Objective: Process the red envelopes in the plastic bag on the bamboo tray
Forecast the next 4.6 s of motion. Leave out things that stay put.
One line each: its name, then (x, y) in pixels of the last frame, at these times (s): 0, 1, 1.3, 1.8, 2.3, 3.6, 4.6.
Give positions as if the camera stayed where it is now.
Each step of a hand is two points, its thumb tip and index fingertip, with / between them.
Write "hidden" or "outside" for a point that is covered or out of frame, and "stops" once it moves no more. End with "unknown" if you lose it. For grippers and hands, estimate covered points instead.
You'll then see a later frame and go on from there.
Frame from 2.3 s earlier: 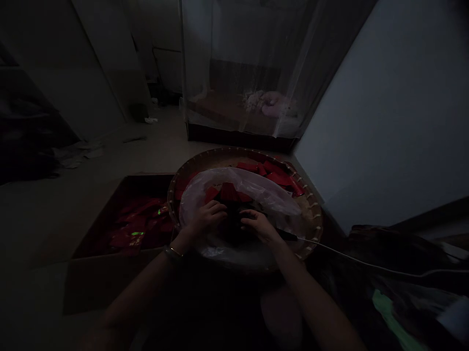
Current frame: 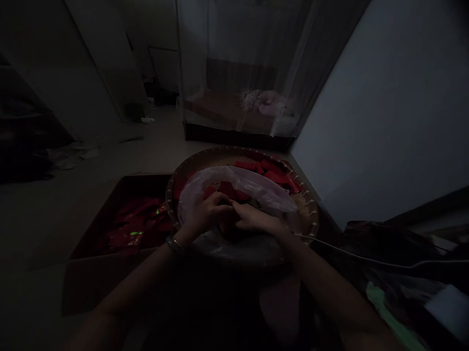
red foil packet: (229, 218) (232, 216) (236, 216) (236, 211) (234, 212) (235, 215) (233, 208)
left hand: (229, 210)/(233, 204) (234, 227)/(236, 217) (233, 228)/(236, 217) (232, 222)/(233, 214) (231, 224)/(233, 216) (234, 231)/(235, 220) (235, 219)/(235, 217)
right hand: (235, 221)/(225, 207) (239, 211)/(233, 198) (243, 207)/(237, 204) (248, 203)/(245, 201) (240, 216)/(239, 214) (238, 196)/(241, 204) (259, 235)/(256, 221)

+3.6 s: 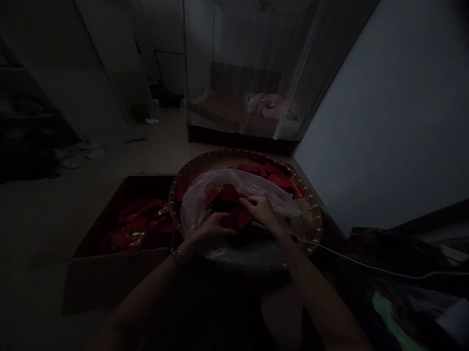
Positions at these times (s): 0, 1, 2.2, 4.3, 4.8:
red foil packet: (237, 217) (235, 211) (248, 223) (232, 195) hidden
black corded heat sealer: (269, 230) (271, 229) (279, 218) (269, 233) (269, 233)
left hand: (236, 234)/(237, 223) (237, 222)/(237, 219) (245, 243)/(248, 237) (219, 205)/(216, 200) (222, 208)/(218, 203)
right hand: (240, 198)/(243, 207) (261, 239)/(258, 224) (261, 217)/(258, 209) (238, 196)/(239, 192) unknown

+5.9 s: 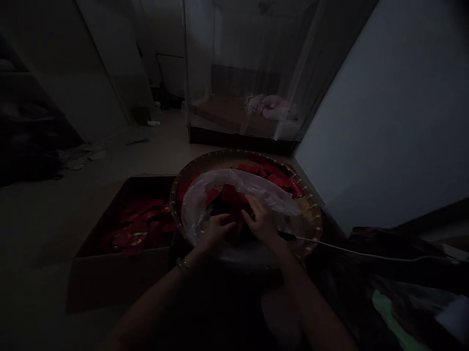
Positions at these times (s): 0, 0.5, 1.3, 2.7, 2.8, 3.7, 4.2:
red foil packet: (237, 216) (236, 221) (237, 211) (219, 206) (219, 205) (214, 205) (220, 208)
left hand: (238, 225)/(238, 219) (236, 225)/(239, 219) (229, 214)/(229, 208) (223, 212)/(217, 198) (222, 211)/(216, 198) (219, 208)/(213, 195) (224, 214)/(220, 200)
right hand: (246, 211)/(243, 198) (241, 214)/(242, 214) (242, 214)/(239, 210) (232, 223)/(226, 211) unknown

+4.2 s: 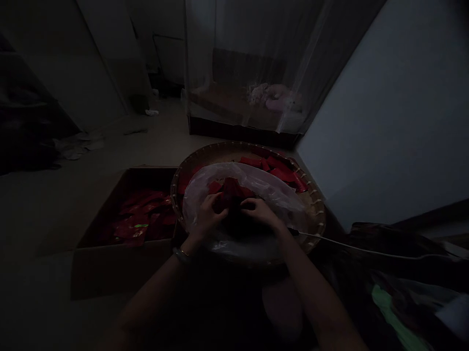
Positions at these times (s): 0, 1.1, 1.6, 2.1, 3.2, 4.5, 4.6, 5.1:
red foil packet: (222, 202) (224, 202) (221, 201) (223, 201) (228, 207) stops
left hand: (226, 208)/(222, 194) (227, 207)/(223, 194) (223, 204)/(219, 191) (225, 206)/(221, 193) (230, 215)/(232, 199) stops
right hand: (242, 212)/(239, 207) (242, 212)/(236, 205) (227, 226)/(217, 219) (241, 218)/(237, 215) (250, 204)/(245, 198) (237, 207)/(232, 200) stops

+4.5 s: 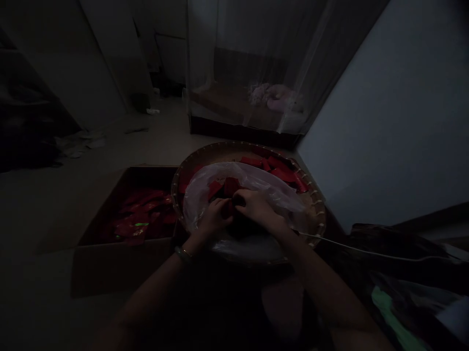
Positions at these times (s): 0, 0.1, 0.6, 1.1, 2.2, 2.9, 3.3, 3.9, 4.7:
red foil packet: (229, 209) (230, 209) (229, 209) (230, 209) (231, 209) (241, 214) (239, 214) (236, 218) (240, 218)
left hand: (231, 216)/(232, 201) (231, 216)/(232, 202) (231, 215)/(233, 201) (230, 216)/(233, 199) (231, 215)/(232, 198) (239, 227)/(242, 214) (239, 226)/(240, 219) (240, 228)/(239, 219) (240, 233)/(242, 220)
right hand: (237, 206)/(233, 200) (238, 207)/(233, 203) (236, 209)/(233, 203) (237, 207)/(230, 199) (235, 208)/(236, 212) (246, 216)/(242, 212) (249, 208)/(244, 215) (239, 203)/(240, 205) (243, 202)/(249, 212)

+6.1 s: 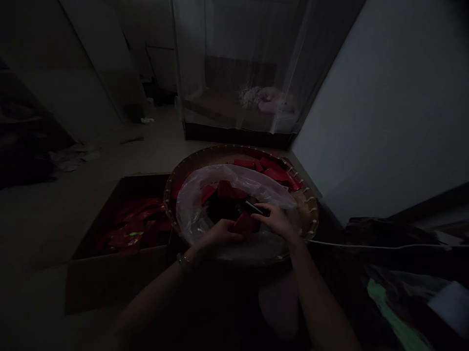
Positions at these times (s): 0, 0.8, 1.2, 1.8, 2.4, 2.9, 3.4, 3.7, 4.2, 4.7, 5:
red foil packet: (244, 224) (244, 222) (245, 222) (236, 211) (235, 197) hidden hidden hidden hidden hidden hidden
red foil packet: hidden hidden hidden hidden hidden hidden hidden (221, 214) (235, 214) (229, 218) (229, 216)
black corded heat sealer: (265, 214) (262, 211) (263, 210) (265, 231) stops
left hand: (243, 240)/(246, 233) (241, 236)/(244, 230) (241, 235)/(243, 230) (234, 222)/(232, 217) (203, 202)/(201, 193) (212, 203)/(210, 199) (214, 203)/(211, 200) (207, 200)/(221, 203) (228, 217)/(228, 208) (225, 217)/(225, 209) (224, 217)/(225, 209)
right hand: (253, 214)/(252, 206) (254, 213)/(253, 206) (256, 211)/(256, 204) (253, 213)/(251, 208) (243, 192)/(238, 199) unknown

